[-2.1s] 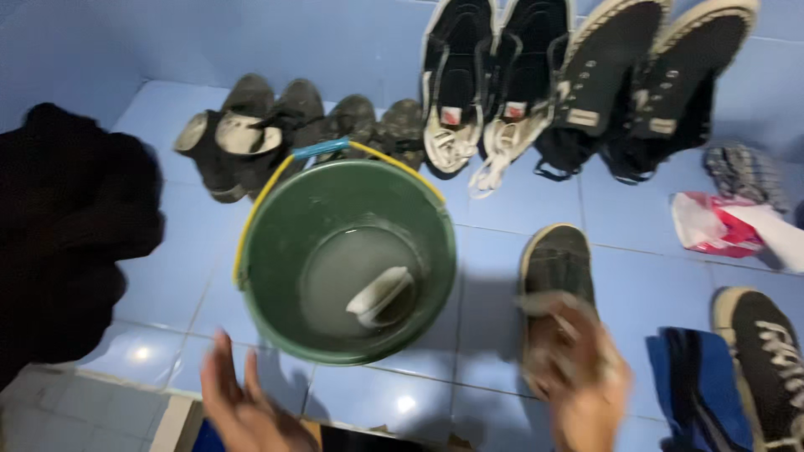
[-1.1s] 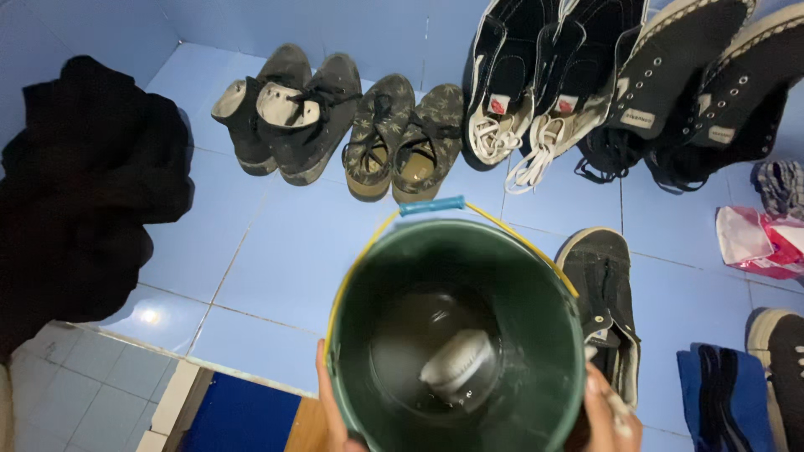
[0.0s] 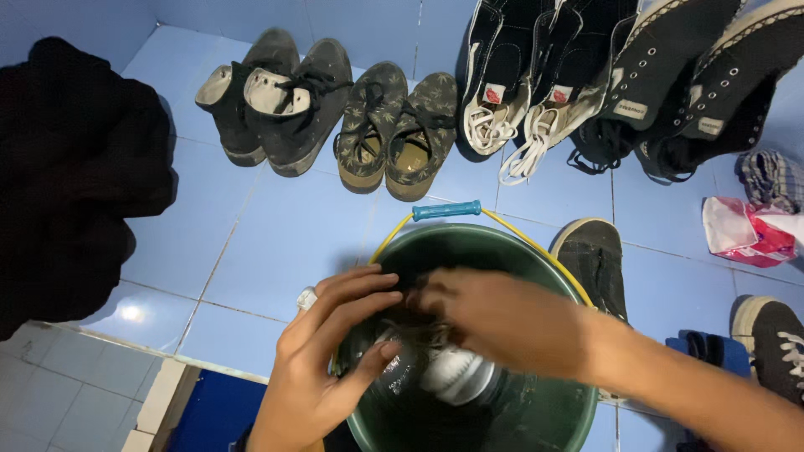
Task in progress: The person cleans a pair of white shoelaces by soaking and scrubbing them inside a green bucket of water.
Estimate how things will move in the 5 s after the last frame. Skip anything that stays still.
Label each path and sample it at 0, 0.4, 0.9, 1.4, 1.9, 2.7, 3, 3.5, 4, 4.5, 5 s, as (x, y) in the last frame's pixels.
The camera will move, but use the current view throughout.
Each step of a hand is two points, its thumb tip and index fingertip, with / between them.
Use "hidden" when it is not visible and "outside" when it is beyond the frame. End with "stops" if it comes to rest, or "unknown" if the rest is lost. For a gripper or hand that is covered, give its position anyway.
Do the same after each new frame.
white shoelace: (421, 331) (428, 345) hidden hidden hidden (466, 352) (485, 355) (468, 338) (465, 334) (460, 347) (469, 348)
left hand: (395, 341)/(398, 299) (356, 320)/(396, 301) (360, 316)/(384, 305) (363, 319)/(386, 313) (360, 318)/(385, 307) (441, 365)/(447, 329) (479, 365)/(452, 383) (446, 339)/(444, 353) (471, 348)/(441, 373) (454, 360)/(451, 376) (466, 355)/(468, 351)
right hand: (444, 342)/(416, 314) (446, 338)/(447, 336) (417, 321)/(423, 328) (407, 330)/(413, 333) (432, 326)/(430, 332) (468, 348)/(483, 343) (493, 355)/(499, 351) (478, 349)/(490, 359) (489, 358)/(495, 365) (475, 362)/(492, 368) (477, 360)/(483, 366)

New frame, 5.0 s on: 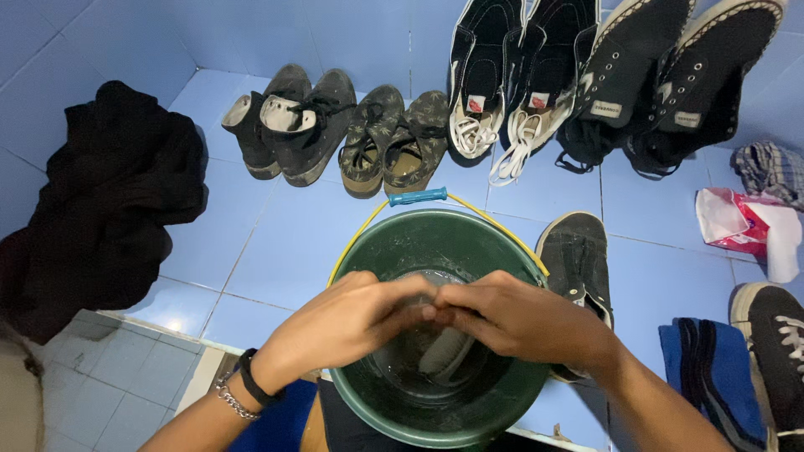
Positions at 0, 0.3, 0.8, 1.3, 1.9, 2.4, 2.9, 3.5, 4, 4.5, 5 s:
white shoelace: (433, 306) (429, 303) (431, 307) (427, 297) (433, 309) (431, 315) (427, 301) (435, 310) (429, 315) (483, 286) (440, 308)
left hand: (428, 308)/(433, 309) (415, 310)/(387, 326) (424, 311)/(408, 320) (424, 313)/(401, 324) (427, 313)/(391, 332) (423, 315)/(392, 330) (424, 308)/(394, 334) (425, 316)/(394, 337) (427, 316)/(404, 333) (414, 308)/(382, 330) (443, 326)/(421, 330)
right hand: (441, 316)/(449, 324) (444, 299)/(454, 313) (439, 312)/(457, 326) (445, 305)/(450, 317) (448, 311)/(467, 324) (439, 318)/(469, 324) (446, 309)/(460, 312) (455, 312)/(465, 323) (433, 316)/(414, 284) (495, 296)/(505, 315) (443, 321)/(461, 330)

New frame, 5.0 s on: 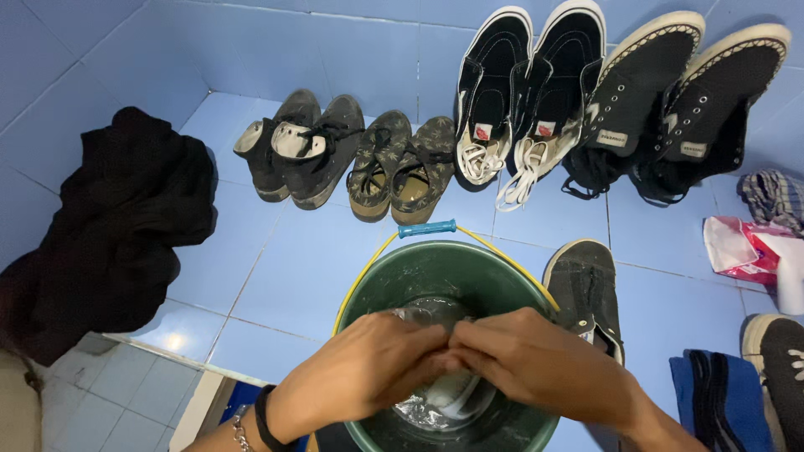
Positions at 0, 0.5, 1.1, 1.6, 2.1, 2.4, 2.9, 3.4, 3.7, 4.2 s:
white shoelace: (450, 345) (461, 345) (451, 342) (456, 346) (457, 345) (471, 358) (458, 354) (452, 301) (449, 359) (456, 357)
left hand: (454, 366)/(431, 368) (460, 371)/(467, 304) (438, 367)/(391, 385) (441, 376)/(397, 386) (433, 369)/(396, 381) (464, 381)/(462, 311) (434, 358)/(400, 400) (426, 361)/(397, 390) (448, 365)/(427, 389) (419, 373)/(384, 380)
right hand: (453, 358)/(471, 367) (465, 356)/(472, 363) (476, 337)/(487, 350) (507, 325)/(505, 329) (498, 333)/(496, 337) (478, 358)/(485, 360) (495, 351)/(498, 357) (496, 314)/(487, 287) (449, 381)/(448, 361) (499, 352)/(512, 374)

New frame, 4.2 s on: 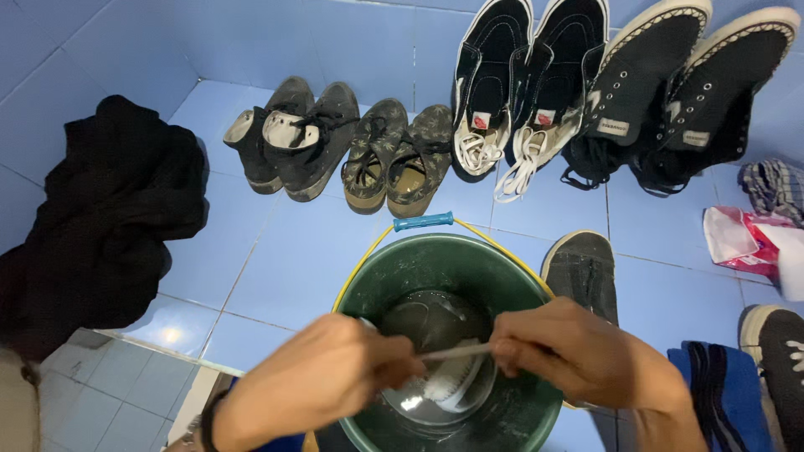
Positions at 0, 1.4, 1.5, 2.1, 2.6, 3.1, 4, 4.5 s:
white shoelace: (455, 353) (476, 358) (476, 357) (453, 335) (443, 362) (441, 359) (448, 372) (447, 365)
left hand: (416, 369)/(380, 377) (464, 384)/(469, 313) (474, 375)/(467, 361) (418, 375)/(384, 399) (423, 372)/(405, 391) (440, 378)/(426, 409) (426, 401)/(388, 438) (447, 371)/(415, 399)
right hand: (499, 348)/(512, 370) (484, 359)/(510, 367) (476, 361)/(490, 371) (493, 313)/(496, 316) (449, 374)/(462, 374) (443, 365)/(462, 375) (471, 373)/(485, 378) (450, 384)/(462, 383)

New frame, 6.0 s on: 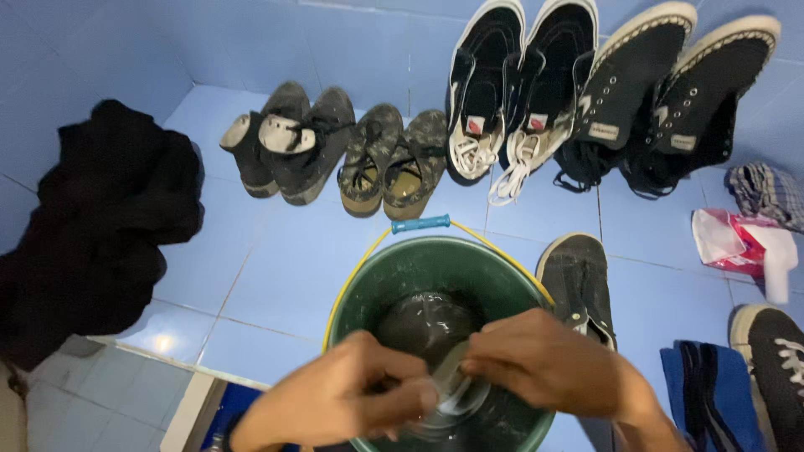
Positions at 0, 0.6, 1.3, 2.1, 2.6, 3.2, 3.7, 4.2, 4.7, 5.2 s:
white shoelace: (448, 374) (438, 359) (435, 352) (423, 361) (439, 336) (424, 342) (421, 375) (415, 336) (425, 375) (395, 357)
left hand: (433, 384)/(403, 408) (430, 369)/(423, 394) (423, 389)/(444, 362) (404, 351)/(383, 393) (428, 372)/(436, 331) (436, 390)/(415, 398) (410, 383)/(370, 427) (402, 351)/(437, 351) (435, 405)/(414, 430) (377, 359)/(388, 383)
right hand: (464, 366)/(480, 378) (443, 374)/(472, 377) (443, 380)/(459, 382) (456, 349)/(467, 357) (452, 372)/(464, 378) (436, 373)/(444, 374) (440, 373)/(464, 380) (455, 380)/(452, 385) (447, 380)/(463, 388) (456, 382)/(456, 385)

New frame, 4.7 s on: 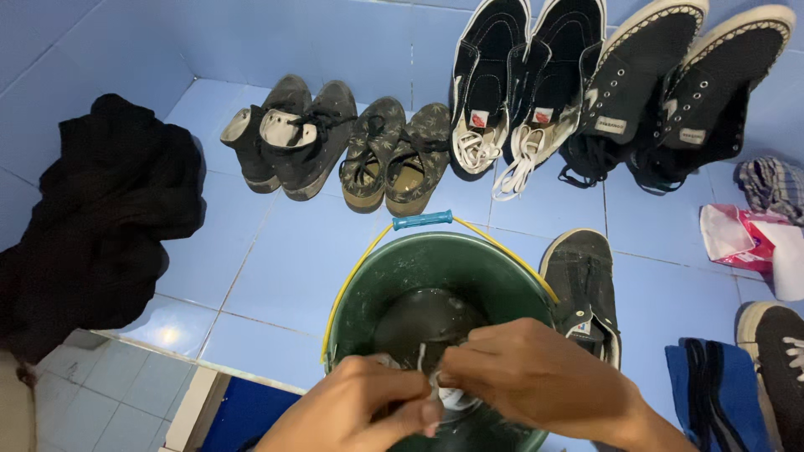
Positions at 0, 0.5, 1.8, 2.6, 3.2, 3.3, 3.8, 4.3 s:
white shoelace: (427, 374) (397, 356) (420, 368) (425, 356) (421, 386) (403, 389) (435, 359) (407, 378)
left hand: (436, 405)/(416, 429) (379, 357)/(389, 382) (428, 379)/(412, 418) (413, 388)/(429, 395) (412, 415)/(405, 426) (378, 417)/(393, 413) (436, 401)/(420, 396) (397, 385)/(372, 420)
right hand: (449, 379)/(466, 388) (458, 382)/(458, 384) (439, 383)/(469, 393) (453, 387)/(444, 390) (435, 416)/(452, 411) (449, 403)/(455, 406) (453, 394)/(461, 402) (434, 392)/(461, 392)

